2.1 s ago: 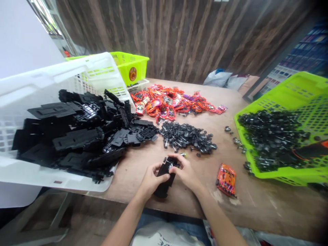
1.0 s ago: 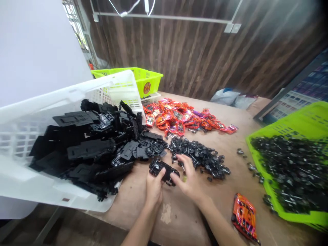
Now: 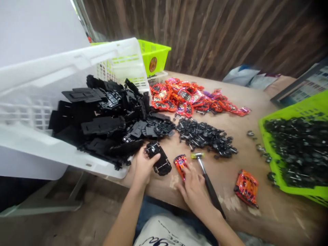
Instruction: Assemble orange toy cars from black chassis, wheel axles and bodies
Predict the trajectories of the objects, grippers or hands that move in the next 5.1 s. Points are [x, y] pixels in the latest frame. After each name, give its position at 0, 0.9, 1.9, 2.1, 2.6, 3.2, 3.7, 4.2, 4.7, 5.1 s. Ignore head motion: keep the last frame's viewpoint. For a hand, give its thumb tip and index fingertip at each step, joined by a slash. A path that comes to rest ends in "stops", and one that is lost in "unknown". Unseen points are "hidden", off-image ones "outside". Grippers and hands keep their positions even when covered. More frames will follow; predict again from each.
small mallet with yellow-green head and black handle: [207, 179] [207, 179] [207, 179] [207, 179] [207, 179] [207, 179] [207, 179] [219, 184] [228, 188] [228, 188]
black car chassis: [158, 158] [187, 168] [182, 169] [183, 166] [184, 171] [187, 179] [188, 177] [186, 167] [207, 180] hidden
orange car body: [182, 167] [192, 171] [183, 175] [183, 173] [183, 172] [184, 171] [177, 164] [183, 174] [200, 168] [209, 182]
left hand: [160, 154]/[152, 147] [193, 174]/[190, 163] [183, 168]/[181, 159] [185, 167]/[182, 160] [184, 180]/[181, 158] [188, 176]/[186, 173] [187, 168]/[185, 168] [182, 164]/[179, 160] [203, 178]/[209, 165] [199, 177]/[206, 167]
right hand: [181, 178]/[183, 165] [190, 178]/[199, 163] [187, 168]/[185, 170] [188, 168]/[188, 170] [193, 173]/[188, 172] [194, 176]/[191, 177] [199, 164]/[196, 169] unknown

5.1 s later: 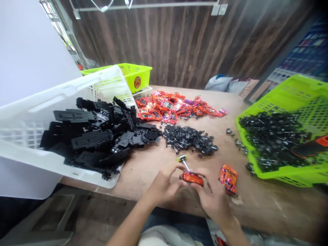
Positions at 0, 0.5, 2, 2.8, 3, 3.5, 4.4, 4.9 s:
orange car body: [192, 178] [212, 175] stops
black car chassis: hidden [151, 136] [167, 178] [170, 174] [168, 169] [169, 160] [162, 161] [154, 161]
wheel axle: hidden hidden [170, 166] [173, 161] [166, 158] [161, 156] [154, 156] [147, 154]
wheel axle: hidden hidden hidden hidden [217, 146] [181, 163] [169, 164] [159, 166]
left hand: [177, 173]/[182, 163] [150, 133]/[149, 130] [170, 174]/[171, 173] [176, 171]/[173, 165] [172, 164]/[168, 158] [171, 157]/[165, 155] [161, 156]/[157, 153] [152, 159]/[148, 153]
right hand: [195, 179]/[194, 172] [232, 158]/[230, 156] [171, 172]/[171, 166] [199, 154]/[197, 148] [217, 148]/[217, 145] [185, 165]/[186, 166] [165, 110]/[167, 109] [181, 129]/[177, 127]

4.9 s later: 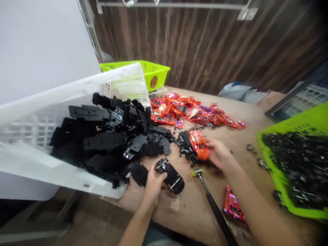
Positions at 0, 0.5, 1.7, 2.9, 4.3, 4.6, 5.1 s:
small mallet with yellow-green head and black handle: [211, 198] [211, 198] [211, 198] [211, 198] hidden [217, 225] [215, 213]
black car chassis: [170, 176] [183, 193] [197, 187] [189, 200] [187, 189] [184, 187] [207, 199]
orange car body: [199, 145] [193, 192] [198, 194] [189, 194] hidden hidden [206, 191]
left hand: [168, 173]/[162, 164] [184, 190]/[182, 177] [193, 195]/[186, 178] [190, 200]/[187, 189] [184, 183]/[180, 179] [183, 180]/[178, 173] [200, 196]/[208, 186]
right hand: [203, 141]/[197, 138] [189, 197]/[196, 183] [196, 202]/[194, 189] [195, 210]/[191, 197] unknown

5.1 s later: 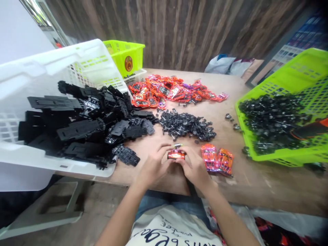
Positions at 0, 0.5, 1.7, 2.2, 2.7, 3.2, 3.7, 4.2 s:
orange car body: [210, 158] [210, 158] [223, 148] hidden hidden hidden hidden hidden
black car chassis: [176, 160] [166, 156] [225, 167] hidden hidden hidden hidden hidden
orange car body: [176, 154] [166, 151] [213, 176] hidden hidden hidden hidden hidden
black car chassis: [127, 155] [127, 155] [127, 155] [127, 155] [130, 156] [151, 140] [172, 155] [166, 154]
wheel axle: hidden hidden hidden hidden [247, 125] [232, 121] [176, 142] [174, 146]
left hand: [172, 159]/[177, 150] [164, 158]/[162, 151] [233, 156]/[228, 158] unknown
right hand: [178, 158]/[176, 149] [186, 155]/[184, 145] [239, 163]/[229, 157] unknown

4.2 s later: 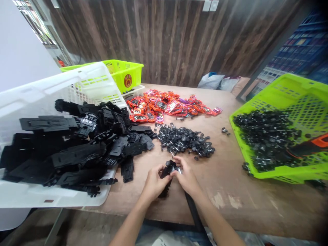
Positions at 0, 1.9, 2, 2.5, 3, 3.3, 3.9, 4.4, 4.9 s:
black car chassis: [167, 176] [159, 163] [160, 163] [164, 168] [179, 180] [181, 182] hidden hidden [167, 185]
orange car body: hidden hidden [169, 109] [197, 189] [189, 184] [190, 183] [180, 184] [161, 184] [168, 189]
wheel axle: [175, 167] [148, 159] [149, 158] [157, 160] hidden hidden hidden hidden hidden
left hand: [175, 175]/[171, 174] [156, 161]/[149, 158] [157, 160]/[151, 157] [165, 166]/[158, 158] [182, 183]/[183, 169] [181, 181]/[183, 168] [185, 187]/[180, 171] [156, 180]/[153, 171] [165, 183]/[161, 171]

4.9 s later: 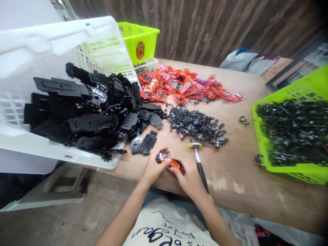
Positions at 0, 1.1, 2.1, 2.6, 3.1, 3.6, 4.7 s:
small mallet with yellow-green head and black handle: [200, 168] [200, 168] [201, 165] [209, 188] [196, 168] stops
black car chassis: [173, 161] [172, 163] [178, 162] [177, 161] [190, 167] hidden hidden
orange car body: [173, 165] [171, 157] [178, 171] [183, 166] [188, 160] [223, 165] [246, 177]
black car chassis: [149, 142] [149, 142] [149, 142] [149, 142] [149, 142] [148, 135] [174, 160]
left hand: [170, 159]/[168, 149] [172, 166]/[171, 154] [175, 158]/[172, 155] [173, 157]/[171, 153] [184, 165]/[194, 154] [166, 149]/[165, 136] [181, 157]/[178, 154]
right hand: [174, 165]/[172, 160] [179, 169]/[176, 159] [202, 173]/[205, 172] [211, 211]/[204, 218] [191, 166]/[191, 152] [228, 177]/[230, 169] [209, 159]/[208, 160]

